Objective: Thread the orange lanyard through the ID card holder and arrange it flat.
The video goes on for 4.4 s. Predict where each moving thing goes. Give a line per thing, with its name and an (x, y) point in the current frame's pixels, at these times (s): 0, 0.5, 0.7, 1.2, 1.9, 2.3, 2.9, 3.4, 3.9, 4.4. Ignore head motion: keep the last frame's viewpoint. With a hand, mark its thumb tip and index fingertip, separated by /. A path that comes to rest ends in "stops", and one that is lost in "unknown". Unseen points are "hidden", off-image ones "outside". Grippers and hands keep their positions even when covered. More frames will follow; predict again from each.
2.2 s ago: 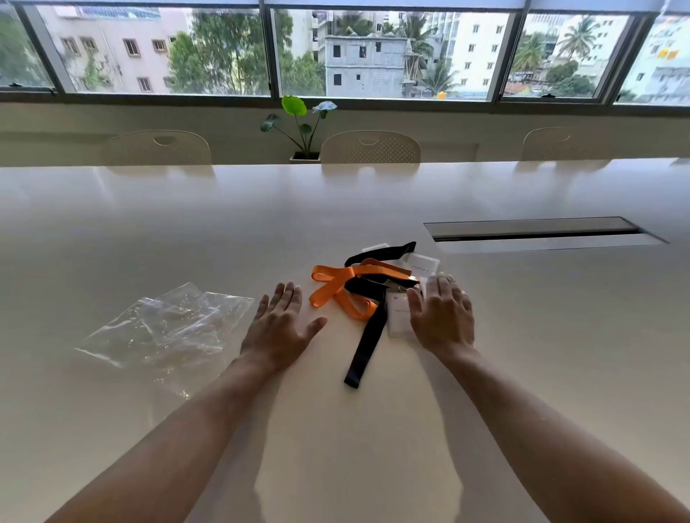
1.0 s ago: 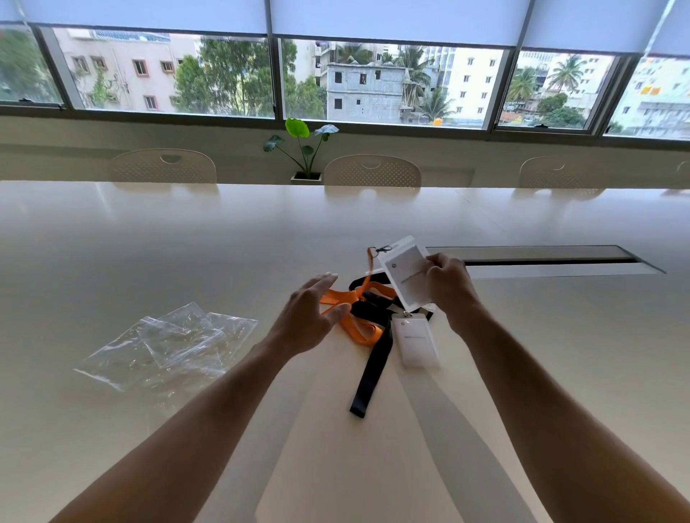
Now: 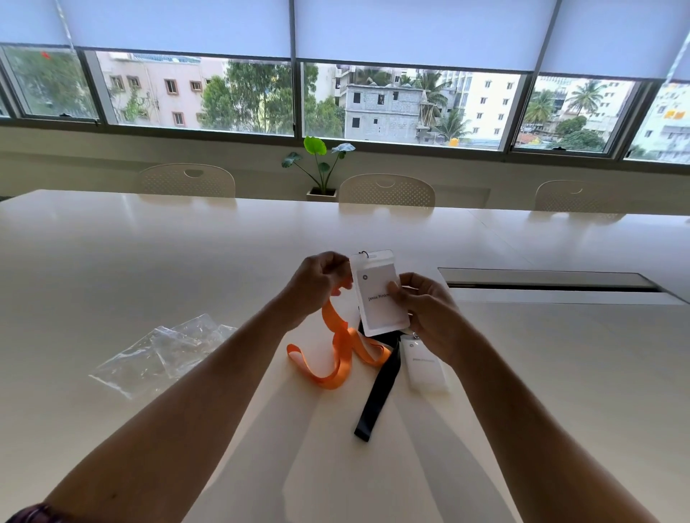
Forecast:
ID card holder with orange lanyard: (378, 293) (374, 280) (376, 271) (391, 231) (375, 283) (360, 315) (357, 320) (369, 290) (378, 258) (368, 279)
left hand: (345, 268)/(355, 268) (349, 289)/(362, 280) (358, 296)/(364, 279) (370, 300)/(377, 297) (378, 293)/(374, 284) (359, 280)/(358, 273) (345, 265)/(344, 279) (352, 304)/(362, 292) (354, 313)/(372, 315) (363, 303)/(373, 322)
right hand: (387, 287)/(385, 287) (382, 282)/(382, 275) (385, 273)/(387, 261) (395, 234)/(405, 225) (379, 281)/(388, 270) (365, 305)/(370, 294) (367, 319)/(364, 300) (375, 295)/(373, 276) (382, 262)/(393, 255) (371, 279)/(380, 267)

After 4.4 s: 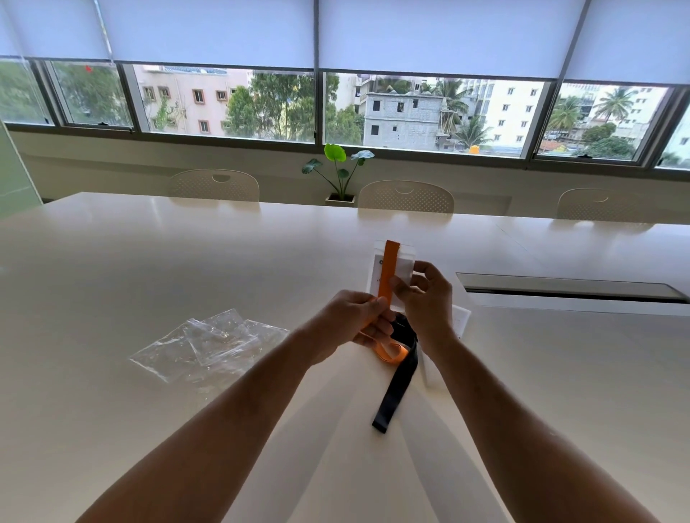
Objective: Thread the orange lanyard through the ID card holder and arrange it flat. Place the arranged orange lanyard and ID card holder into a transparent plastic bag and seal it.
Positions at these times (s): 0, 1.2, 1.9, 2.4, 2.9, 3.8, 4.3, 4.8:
ID card holder with orange lanyard: (389, 278) (350, 340) (334, 376) (335, 377) (330, 376) (333, 384) stops
transparent plastic zip bag: hidden hidden (223, 390) (223, 390) (223, 390) (225, 404) (245, 385) (286, 319)
left hand: (384, 300)/(393, 319) (358, 289)/(343, 299) (333, 333)/(321, 337) (330, 335)/(322, 344) (293, 328)/(289, 334) (229, 387)/(220, 373) (254, 348)/(247, 346) (296, 320)/(290, 310)
right hand: (392, 279)/(401, 268) (355, 340)/(359, 322) (340, 372)/(343, 341) (341, 370)/(340, 354) (325, 351)/(325, 339) (250, 396)/(255, 377) (265, 352)/(269, 359) (306, 317)/(291, 325)

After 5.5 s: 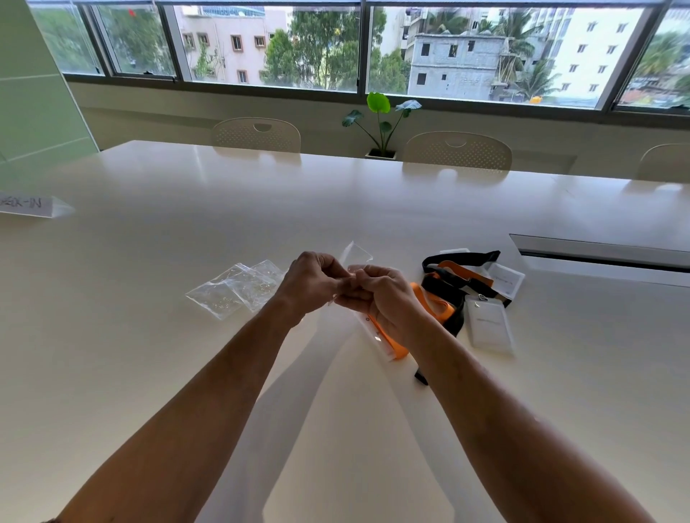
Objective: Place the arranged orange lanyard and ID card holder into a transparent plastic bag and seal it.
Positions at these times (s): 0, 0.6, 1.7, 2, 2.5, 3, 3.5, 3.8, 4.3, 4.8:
ID card holder with orange lanyard: (386, 333) (386, 333) (386, 333) (386, 333) (386, 333) (386, 333) (386, 333) (384, 326) (385, 324) (394, 267)
transparent plastic zip bag: (349, 267) (352, 265) (360, 257) (360, 267) (348, 280) (355, 285) (341, 274) (338, 276) (337, 274) (341, 277)
left hand: (359, 279)/(348, 282) (354, 264)/(351, 273) (354, 258)/(351, 265) (357, 262)/(351, 266) (362, 316)/(353, 238) (372, 316)/(364, 257) (356, 296)/(343, 251) stops
right hand: (359, 275)/(345, 277) (364, 263)/(357, 275) (367, 271)/(356, 266) (352, 282)/(367, 252) (351, 302)/(358, 261) (359, 300)/(355, 286) (382, 284)/(380, 268) (367, 316)/(372, 292) (369, 318)/(373, 291) (401, 262)/(416, 242)

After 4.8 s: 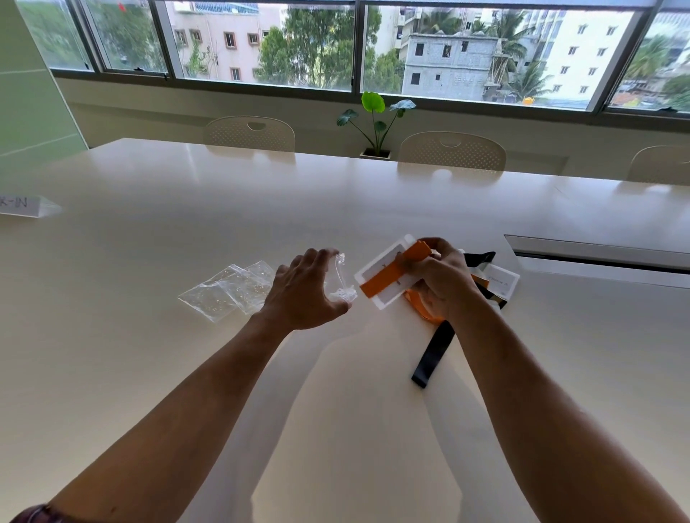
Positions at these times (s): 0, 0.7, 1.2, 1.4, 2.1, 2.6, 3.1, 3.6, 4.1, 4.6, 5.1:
ID card holder with orange lanyard: (391, 271) (383, 266) (371, 272) (364, 276) (359, 307) (377, 309) (381, 292) (391, 291) (401, 292) (400, 291) (396, 288)
transparent plastic zip bag: (337, 280) (342, 278) (352, 278) (357, 279) (357, 304) (369, 307) (373, 293) (383, 292) (394, 294) (393, 294) (389, 291)
left hand: (350, 301)/(337, 252) (362, 300)/(340, 251) (370, 301)/(348, 254) (375, 298)/(351, 254) (390, 294)/(368, 258) (370, 271)/(369, 272) (358, 251)/(360, 252) (362, 253)/(360, 256) (368, 259)/(367, 265) (358, 263)/(366, 268) (361, 257)/(366, 263)
right hand: (397, 263)/(412, 244) (389, 253)/(410, 247) (369, 262)/(390, 256) (361, 268)/(380, 261) (369, 278)/(372, 280) (384, 270)/(382, 274) (400, 268)/(402, 253) (413, 263)/(413, 253) (419, 258)/(417, 241) (424, 261)/(418, 237) (414, 262)/(414, 258)

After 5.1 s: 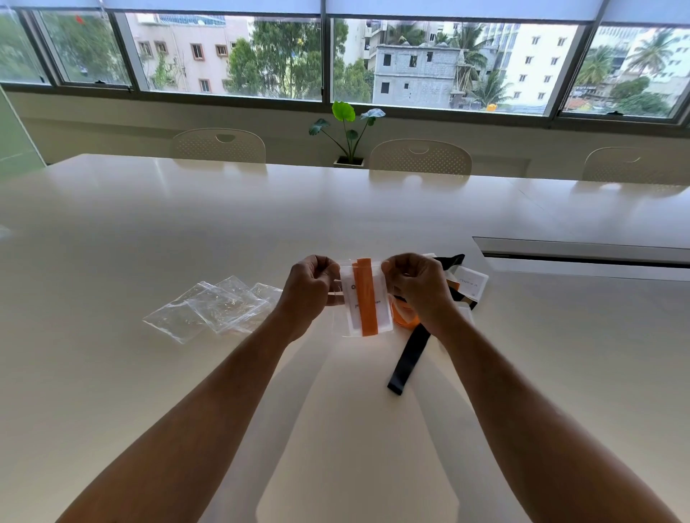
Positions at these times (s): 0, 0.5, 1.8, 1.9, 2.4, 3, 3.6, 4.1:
ID card holder with orange lanyard: (365, 298) (367, 299) (360, 302) (357, 302) (313, 322) (159, 375) (144, 379) (133, 383)
transparent plastic zip bag: (361, 300) (364, 301) (357, 304) (354, 304) (310, 324) (166, 375) (178, 360) (137, 385)
left hand: (332, 268)/(337, 273) (337, 268)/(341, 274) (334, 268)/(332, 276) (330, 268)/(327, 276) (285, 283)/(283, 293) (159, 321)/(158, 329) (162, 323)/(159, 318) (278, 325)/(272, 317)
right hand: (384, 269)/(384, 266) (396, 278)/(384, 271) (380, 273)/(374, 272) (374, 271)/(371, 272) (336, 280)/(329, 290) (298, 321)/(307, 303) (290, 327)/(301, 308) (302, 323)/(312, 305)

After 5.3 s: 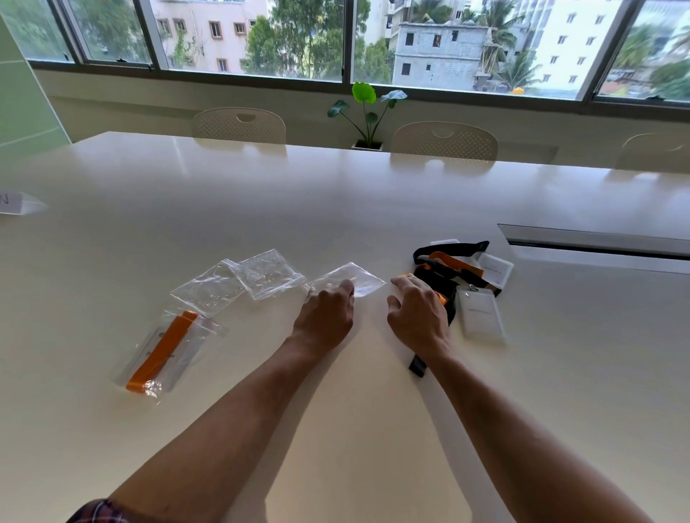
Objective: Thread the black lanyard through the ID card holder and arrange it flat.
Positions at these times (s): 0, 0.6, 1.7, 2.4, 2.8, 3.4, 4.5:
ID card holder with black lanyard: (481, 316) (484, 309) (462, 237) (430, 194) (425, 198) (409, 224) (404, 257)
transparent plastic zip bag: (345, 284) (352, 280) (377, 274) stops
left hand: (353, 293)/(348, 297) (409, 302)/(401, 293) (435, 242)/(440, 239) (409, 252)/(416, 257) (399, 254)/(406, 263) (405, 230)/(406, 226) (389, 209)/(390, 223)
right hand: (394, 296)/(395, 278) (461, 299)/(488, 304) (466, 233)/(467, 223) (431, 201)/(436, 192) (429, 202)/(439, 192) (412, 235)/(417, 218) (414, 257)/(407, 237)

